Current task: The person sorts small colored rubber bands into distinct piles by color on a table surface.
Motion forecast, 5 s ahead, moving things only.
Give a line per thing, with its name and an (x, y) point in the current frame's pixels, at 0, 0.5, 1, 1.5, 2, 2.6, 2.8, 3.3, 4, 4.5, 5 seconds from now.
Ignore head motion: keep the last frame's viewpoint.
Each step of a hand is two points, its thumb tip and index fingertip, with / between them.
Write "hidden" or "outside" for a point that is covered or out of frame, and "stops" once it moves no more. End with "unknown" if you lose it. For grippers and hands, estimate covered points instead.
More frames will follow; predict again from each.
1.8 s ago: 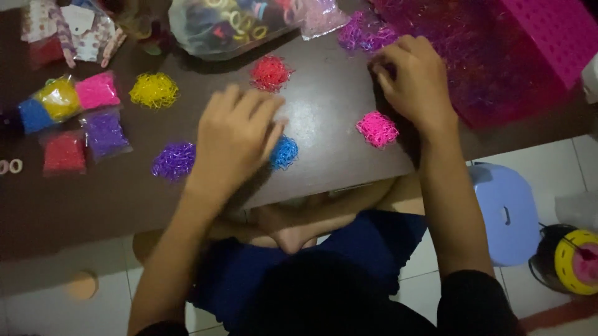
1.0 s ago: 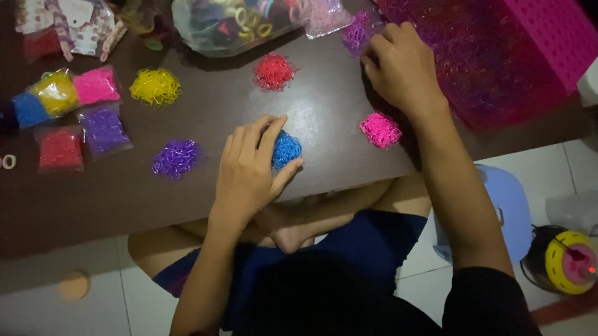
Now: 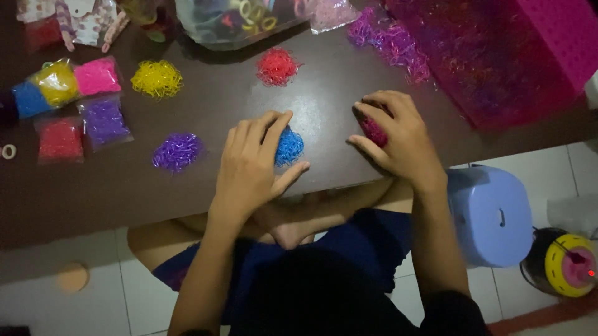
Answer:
left hand: (308, 162)/(291, 113) (301, 156)/(302, 136) (300, 157)/(303, 128) (300, 157)/(298, 126) (299, 157)/(296, 127) (298, 159)/(296, 128) (297, 159)/(296, 128) (297, 159)/(296, 129) (298, 160)/(297, 132) (298, 163)/(289, 116) (306, 164)/(310, 125)
right hand: (351, 138)/(357, 108) (360, 123)/(359, 111) (430, 103)/(433, 94) (455, 93)/(461, 80) (409, 67)/(423, 47) (376, 44)/(379, 31) (376, 47)/(378, 30) (372, 58)/(371, 50) (365, 63)/(361, 54) (344, 74)/(348, 71) (378, 57)/(372, 53)

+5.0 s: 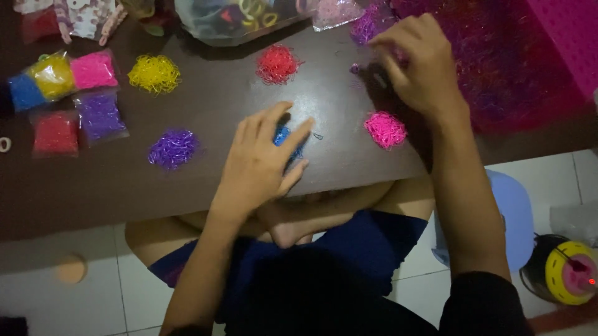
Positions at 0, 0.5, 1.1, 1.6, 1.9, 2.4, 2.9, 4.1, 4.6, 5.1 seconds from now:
small purple rubber band: (355, 68) (355, 68) (362, 54) (365, 48) (364, 45) (183, 81) (167, 133) hidden hidden hidden
left hand: (305, 159)/(310, 119) (317, 160)/(318, 133) (317, 132)/(321, 106) (357, 49)/(358, 31) (355, 46)/(355, 42) (180, 90)/(180, 78) (160, 139)/(159, 134) (177, 143)/(152, 123) (246, 155)/(229, 131) (246, 155)/(231, 129)
right hand: (381, 51)/(375, 47) (376, 61)/(371, 53) (367, 58)/(368, 52) (374, 51)/(371, 43) (373, 53)/(370, 48) (384, 50)/(379, 39) (383, 44)/(382, 37) (424, 47)/(425, 15) (405, 41)/(408, 32) (405, 21)/(398, 10)

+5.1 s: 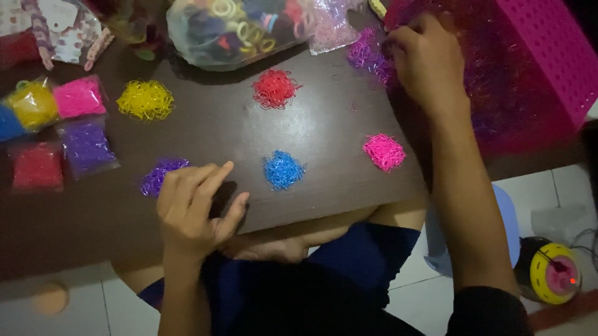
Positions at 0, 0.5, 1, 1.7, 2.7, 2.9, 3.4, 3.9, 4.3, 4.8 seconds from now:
small yellow rubber band: hidden hidden hidden hidden (363, 60) (333, 95) (311, 122) (229, 87) (141, 85) hidden
left hand: (243, 190)/(228, 166) (245, 190)/(229, 167) (245, 191)/(230, 167) (246, 189)/(231, 164) (273, 156)/(267, 127) (306, 131)/(303, 97) (315, 128)/(318, 123) (217, 93)/(215, 85) (125, 83)/(115, 78) (251, 73)/(247, 56)
right hand: (399, 48)/(392, 38) (402, 47)/(400, 38) (395, 47)/(397, 38) (398, 53)/(393, 43) (372, 66)/(369, 57) (338, 101)/(336, 92) (322, 120)/(322, 121) (358, 69)/(367, 74) (395, 67)/(389, 58) (351, 100)/(346, 96)

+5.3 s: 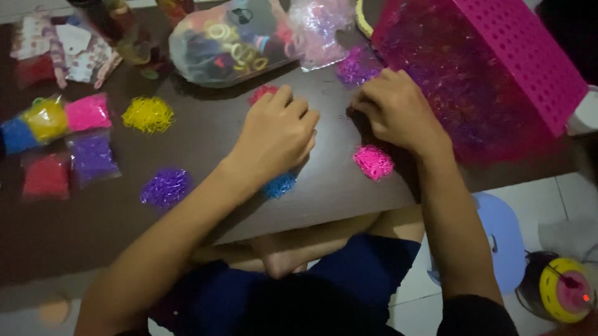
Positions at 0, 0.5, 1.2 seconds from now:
small red rubber band: (350, 107) (328, 117) (254, 95)
left hand: (312, 128)/(309, 119) (322, 122)/(322, 115) (245, 96)/(244, 89)
right hand: (359, 106)/(365, 106) (330, 116)/(334, 112) (365, 90)/(364, 85)

